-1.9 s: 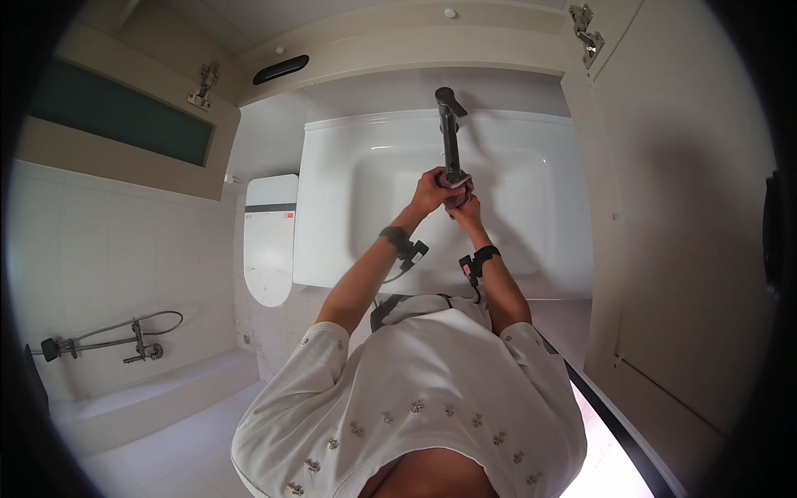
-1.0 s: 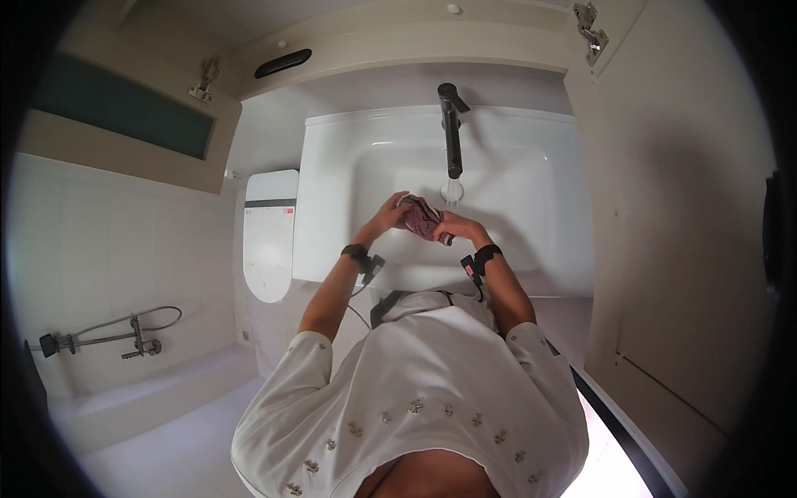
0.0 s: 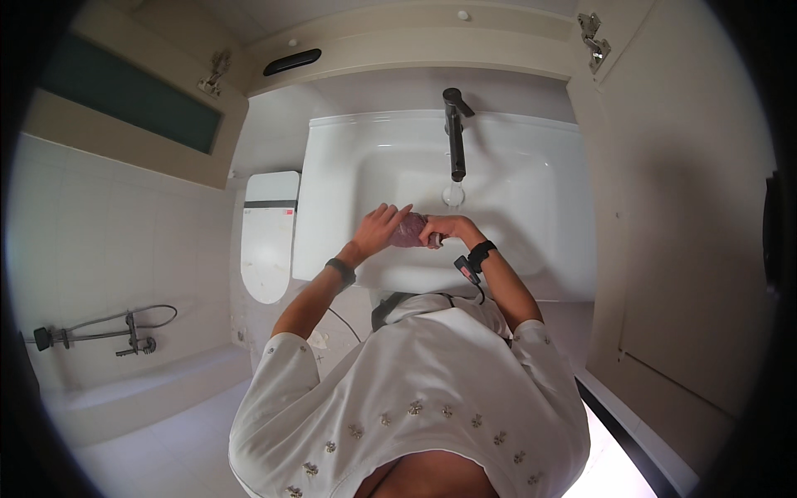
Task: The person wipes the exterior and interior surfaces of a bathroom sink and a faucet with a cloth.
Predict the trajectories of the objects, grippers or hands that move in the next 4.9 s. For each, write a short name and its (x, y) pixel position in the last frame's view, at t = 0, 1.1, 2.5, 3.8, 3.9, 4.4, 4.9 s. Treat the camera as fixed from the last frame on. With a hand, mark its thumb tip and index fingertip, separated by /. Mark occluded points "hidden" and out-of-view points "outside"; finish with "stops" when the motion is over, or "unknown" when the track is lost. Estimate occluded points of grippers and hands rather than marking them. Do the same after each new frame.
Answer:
purple cloth: (411, 230) (410, 228) (409, 218) (429, 223) (435, 224) (454, 209) (456, 189)
left hand: (394, 230)/(407, 208) (408, 242)/(409, 236) (386, 232)/(398, 206) (414, 232)/(416, 226) (421, 234)/(425, 223) (450, 215)/(449, 199) (457, 196)/(455, 172)
right hand: (422, 243)/(423, 241) (413, 232)/(416, 224) (415, 232)/(413, 227) (433, 236)/(437, 225) (440, 238)/(443, 228) (450, 232)/(455, 220) (442, 197)/(450, 181)

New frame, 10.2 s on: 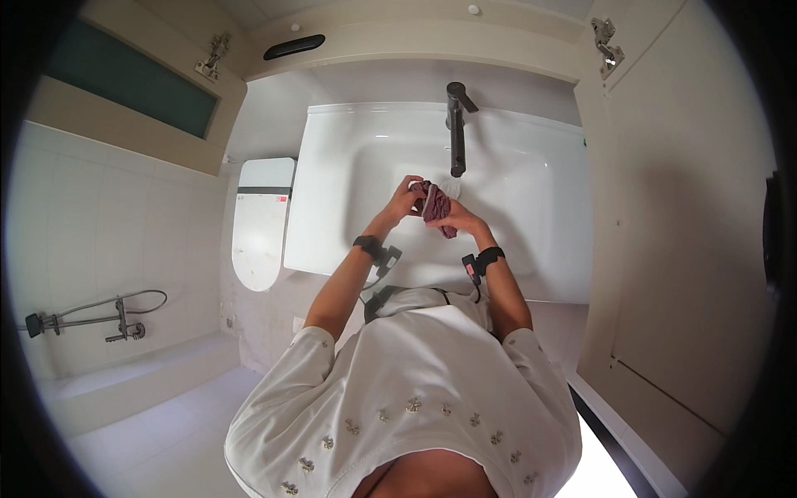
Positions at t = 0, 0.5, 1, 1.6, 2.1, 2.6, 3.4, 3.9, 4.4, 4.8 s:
purple cloth: (435, 205) (423, 217) (418, 229) (405, 231) (405, 222) (397, 228) (395, 207) (399, 206) (414, 213) (406, 226)
left hand: (423, 196)/(424, 185) (397, 222)/(422, 197) (396, 218)/(417, 205) (387, 225)/(401, 213) (394, 231)/(393, 228) (391, 243)/(391, 238) (382, 226)/(380, 211) (390, 220)/(389, 188) (381, 220)/(402, 198) (386, 230)/(396, 216)
right hand: (429, 226)/(428, 206) (420, 231)/(411, 220) (412, 241)/(413, 241) (397, 245)/(404, 241) (404, 230)/(408, 220) (399, 234)/(404, 223) (455, 145)/(475, 109) (406, 228)/(399, 189) (417, 232)/(411, 226) (400, 245)/(404, 245)

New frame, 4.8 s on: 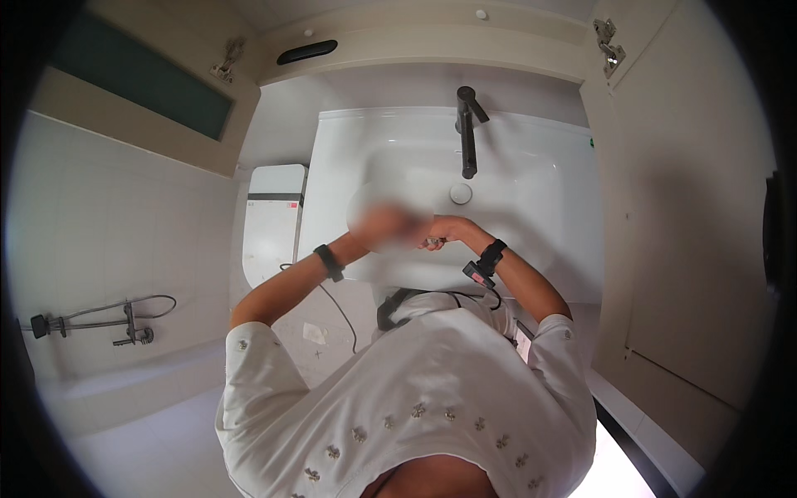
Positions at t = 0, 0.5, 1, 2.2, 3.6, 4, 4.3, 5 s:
purple cloth: (417, 228) (443, 231) (464, 245) (334, 267) (327, 243) (334, 209) (358, 154) (328, 186)
left hand: (398, 232)/(407, 218) (433, 239)/(430, 232) (458, 254)/(462, 242) (323, 271)/(330, 253) (329, 269)/(319, 239) (333, 234)/(326, 204) (356, 182)/(353, 150) (319, 210)/(319, 183)
right hand: (412, 246)/(416, 247) (445, 237)/(448, 230) (469, 251)/(470, 236) (352, 277)/(342, 257) (335, 267)/(325, 236) (335, 236)/(335, 206) (352, 184)/(356, 153) (325, 210)/(326, 183)

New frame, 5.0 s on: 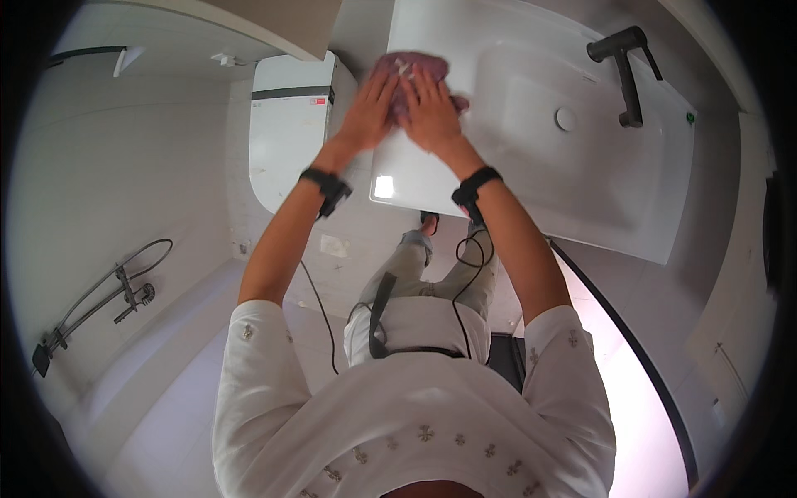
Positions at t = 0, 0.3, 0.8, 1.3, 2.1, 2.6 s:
purple cloth: (411, 82) (409, 170) (591, 227) (513, 202) (611, 237) (610, 238)
left hand: (394, 114)/(398, 77) (395, 207)/(401, 173) (574, 242)/(593, 225) (487, 228)/(506, 206) (587, 246)/(609, 237) (589, 245)/(602, 238)
right hand: (402, 114)/(407, 77) (405, 211)/(411, 171) (579, 248)/(592, 228) (515, 224)/(514, 207) (598, 253)/(609, 236) (591, 241)/(605, 230)

